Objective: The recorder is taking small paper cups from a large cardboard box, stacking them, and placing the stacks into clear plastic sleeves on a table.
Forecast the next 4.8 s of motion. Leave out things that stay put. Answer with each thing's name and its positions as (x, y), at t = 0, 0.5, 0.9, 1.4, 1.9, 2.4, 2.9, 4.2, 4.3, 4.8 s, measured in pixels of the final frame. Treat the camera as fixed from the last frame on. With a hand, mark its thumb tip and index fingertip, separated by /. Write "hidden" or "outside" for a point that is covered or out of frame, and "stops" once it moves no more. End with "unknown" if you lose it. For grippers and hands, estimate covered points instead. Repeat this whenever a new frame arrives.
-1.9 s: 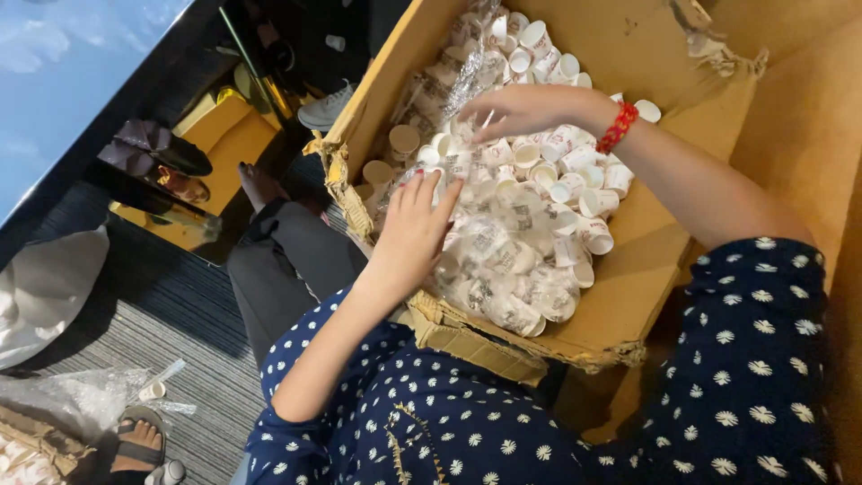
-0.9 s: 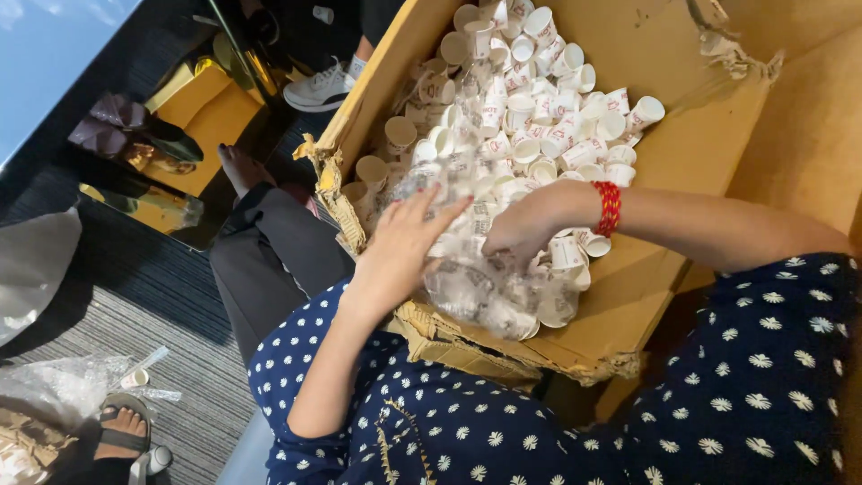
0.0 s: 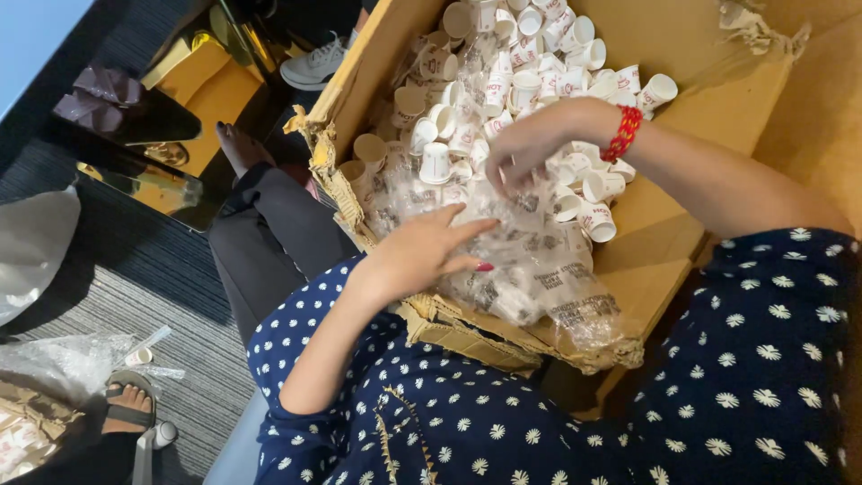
bunch of clear plastic sleeves: (519, 263) (527, 250) (521, 285) (510, 247) (511, 239) (507, 244) (499, 263) stops
handful of paper cups: hidden hidden hidden hidden hidden hidden hidden (461, 117) (449, 112) (445, 172)
left hand: (482, 266)/(495, 214) (485, 285)/(502, 269) (491, 247)/(478, 235) (481, 273)/(499, 265) (491, 280)/(487, 271) (469, 222)/(470, 193) (433, 181)/(407, 124) (432, 195)/(404, 135) (432, 195)/(401, 133) (437, 205)/(423, 148)
right hand: (514, 183)/(509, 197) (512, 68)/(513, 67) (516, 288)/(506, 271) (586, 92)/(619, 84) (517, 92)/(517, 93) (462, 148)/(462, 109) (463, 144)/(456, 135) (474, 140)/(457, 114) (463, 130)/(436, 95) (439, 187)/(433, 164)

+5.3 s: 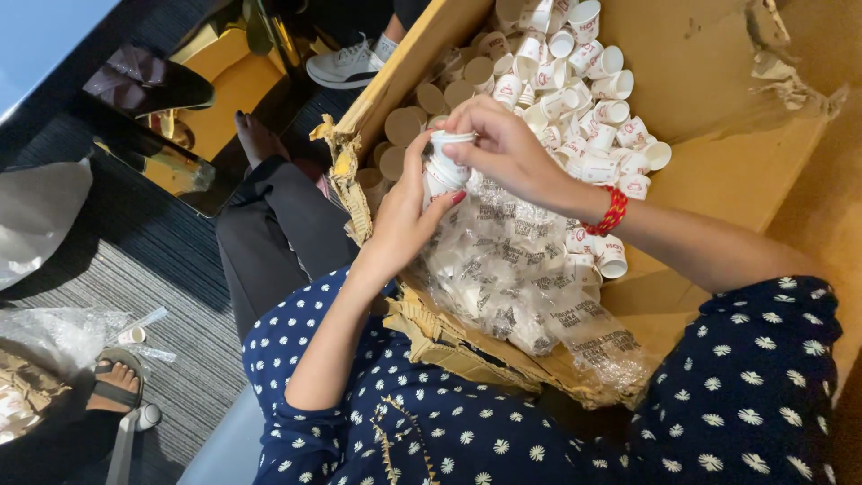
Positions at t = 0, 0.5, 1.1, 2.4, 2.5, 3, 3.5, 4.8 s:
stack of white paper cups: (444, 172) (436, 165) (439, 172) (426, 168) (429, 166) (428, 172) (429, 168) (424, 164)
handful of paper cups: hidden hidden hidden (474, 138) (469, 145) (472, 128) (475, 121) (440, 140)
left hand: (456, 197)/(431, 130) (446, 187)/(432, 133) (444, 193)/(434, 141) (434, 191)/(411, 123) (433, 192)/(416, 122) (424, 198)/(419, 128) (428, 200)/(421, 124) (431, 200)/(399, 121)
right hand: (453, 144)/(457, 143) (459, 133)/(445, 124) (448, 146)/(469, 142) (485, 178)/(471, 141) (478, 193)/(458, 157) (484, 175)/(465, 138) (485, 180)/(450, 145) (467, 148)/(436, 102)

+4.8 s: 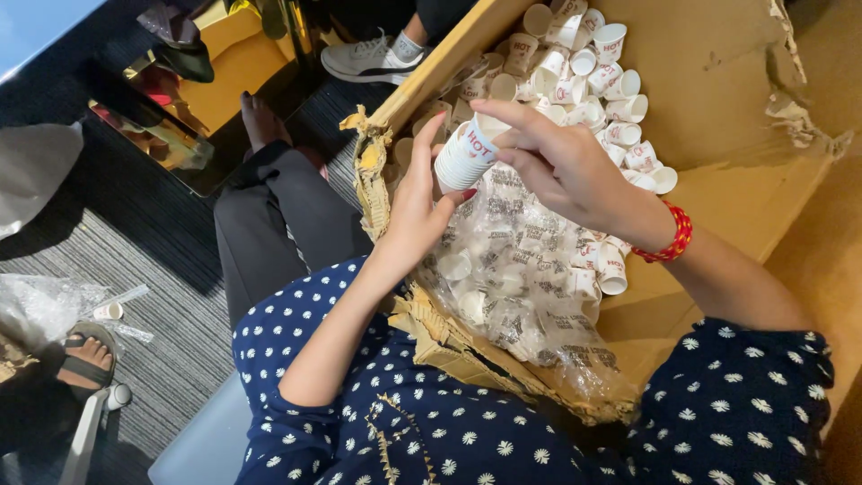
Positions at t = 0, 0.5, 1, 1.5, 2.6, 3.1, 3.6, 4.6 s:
stack of white paper cups: (461, 159) (461, 152) (468, 153) (471, 151) (480, 148) (481, 154) (475, 159) (484, 157)
left hand: (458, 197)/(438, 115) (450, 196)/(436, 116) (458, 193)/(447, 117) (464, 192)/(446, 117) (467, 193)/(454, 117) (467, 198)/(455, 121) (465, 199)/(445, 125) (463, 201)/(452, 123)
right hand: (509, 147)/(488, 98) (507, 121)/(501, 110) (511, 150)/(509, 127) (555, 65)/(529, 72) (529, 191)/(536, 162) (548, 160)/(538, 139) (554, 170)/(543, 139) (543, 202)/(512, 159)

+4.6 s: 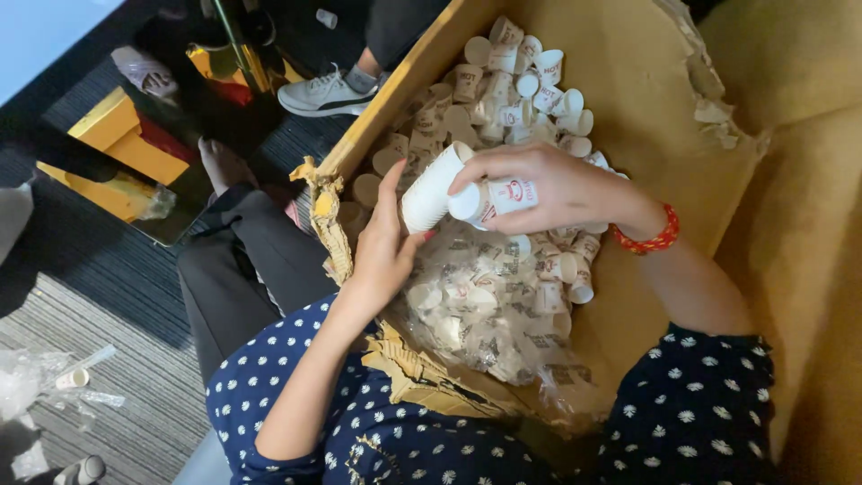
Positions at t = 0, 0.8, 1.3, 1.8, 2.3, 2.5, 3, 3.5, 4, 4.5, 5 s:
stack of white paper cups: (435, 189) (433, 197) (445, 185) (433, 189) (420, 205) (325, 269) (125, 378) (205, 335) (375, 247) (401, 221) (406, 204)
handful of paper cups: (494, 199) (481, 205) (516, 167) (454, 148) hidden hidden hidden hidden hidden hidden hidden
white paper cup with red print: hidden (248, 266) (248, 266) (248, 266) (248, 266) (248, 266) (257, 259) (277, 244) (336, 199) (404, 176) (407, 180)
left hand: (423, 233)/(397, 161) (426, 236)/(415, 175) (420, 234)/(417, 175) (423, 231)/(417, 167) (436, 253)/(379, 179) (357, 313)/(275, 248) (197, 372)/(68, 384) (269, 344)/(156, 324) (405, 293)/(345, 218) (418, 256)/(374, 182) (415, 248)/(380, 177)
right hand: (494, 230)/(457, 193) (470, 230)/(447, 197) (490, 181)/(481, 153) (462, 135)/(443, 116) (462, 161)/(421, 115) (311, 112)/(311, 99) (254, 244)/(243, 237) (135, 246)/(128, 243) (424, 160)/(391, 155) (476, 140)/(456, 135) (440, 207)/(435, 181)

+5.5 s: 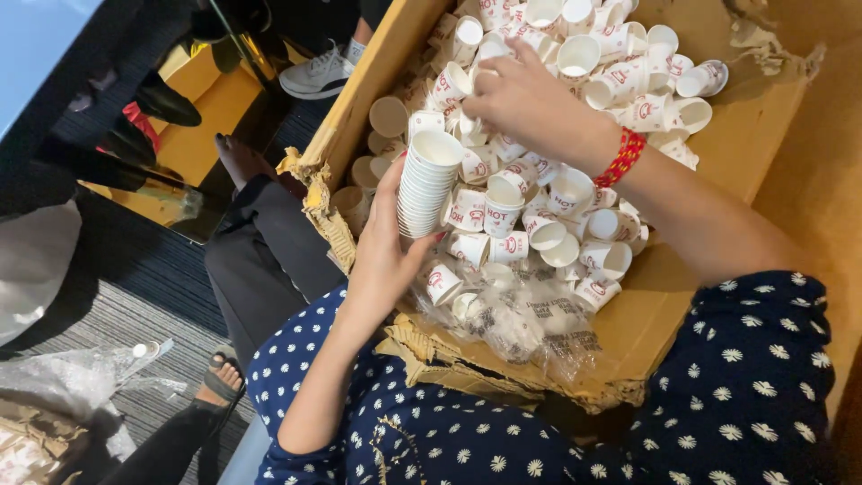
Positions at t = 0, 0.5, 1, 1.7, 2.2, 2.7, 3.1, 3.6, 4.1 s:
stack of white paper cups: (427, 185) (425, 188) (426, 175) (424, 164) (330, 227) outside outside outside outside
white paper cup with red print: hidden hidden (497, 87) (442, 111) hidden hidden hidden hidden hidden
left hand: (437, 234)/(400, 158) (434, 234)/(400, 158) (432, 236)/(397, 158) (439, 227)/(390, 154) (330, 318)/(286, 217) outside outside (200, 278)/(185, 262) (314, 297)/(306, 296)
right hand: (488, 126)/(481, 115) (477, 146)/(470, 124) (507, 86)/(500, 40) (471, 135)/(442, 100) (389, 172)/(328, 125) (54, 179)/outside (45, 161)/outside (347, 204)/(318, 164) (485, 282)/(491, 274)

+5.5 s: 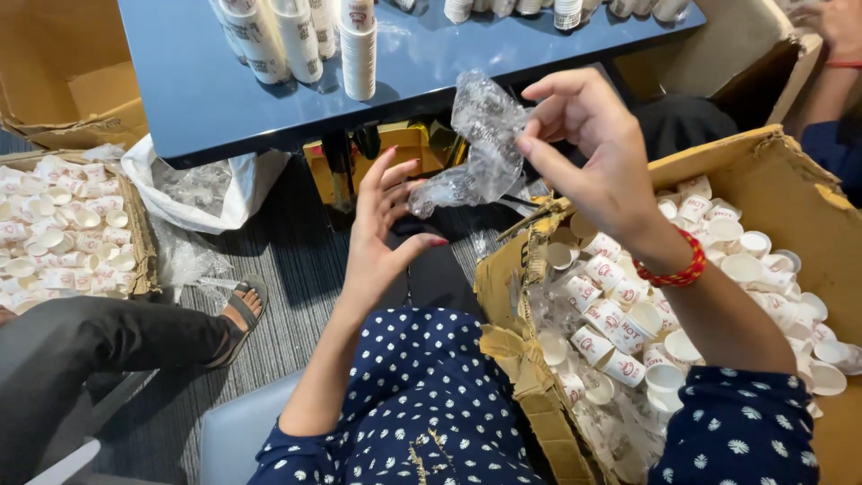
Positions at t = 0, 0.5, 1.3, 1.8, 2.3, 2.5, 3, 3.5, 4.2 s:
clear plastic sleeve: (481, 145) (441, 180) (421, 280) (460, 287) (432, 277) (413, 279) (459, 198) (381, 237) (305, 46)
left hand: (434, 232)/(400, 151) (386, 222)/(391, 209) (382, 236)/(378, 231) (383, 243)/(384, 231) (368, 209)/(367, 222) (375, 209)/(376, 213) (393, 208)/(390, 179) (388, 163)/(389, 141) (334, 101)/(357, 94)
right hand: (522, 141)/(532, 100) (473, 135)/(470, 126) (405, 231)/(412, 235) (401, 222)/(405, 228) (392, 206)/(375, 189) (382, 214)/(372, 193) (397, 185)/(398, 171) (398, 158)/(404, 148) (391, 53)/(389, 60)

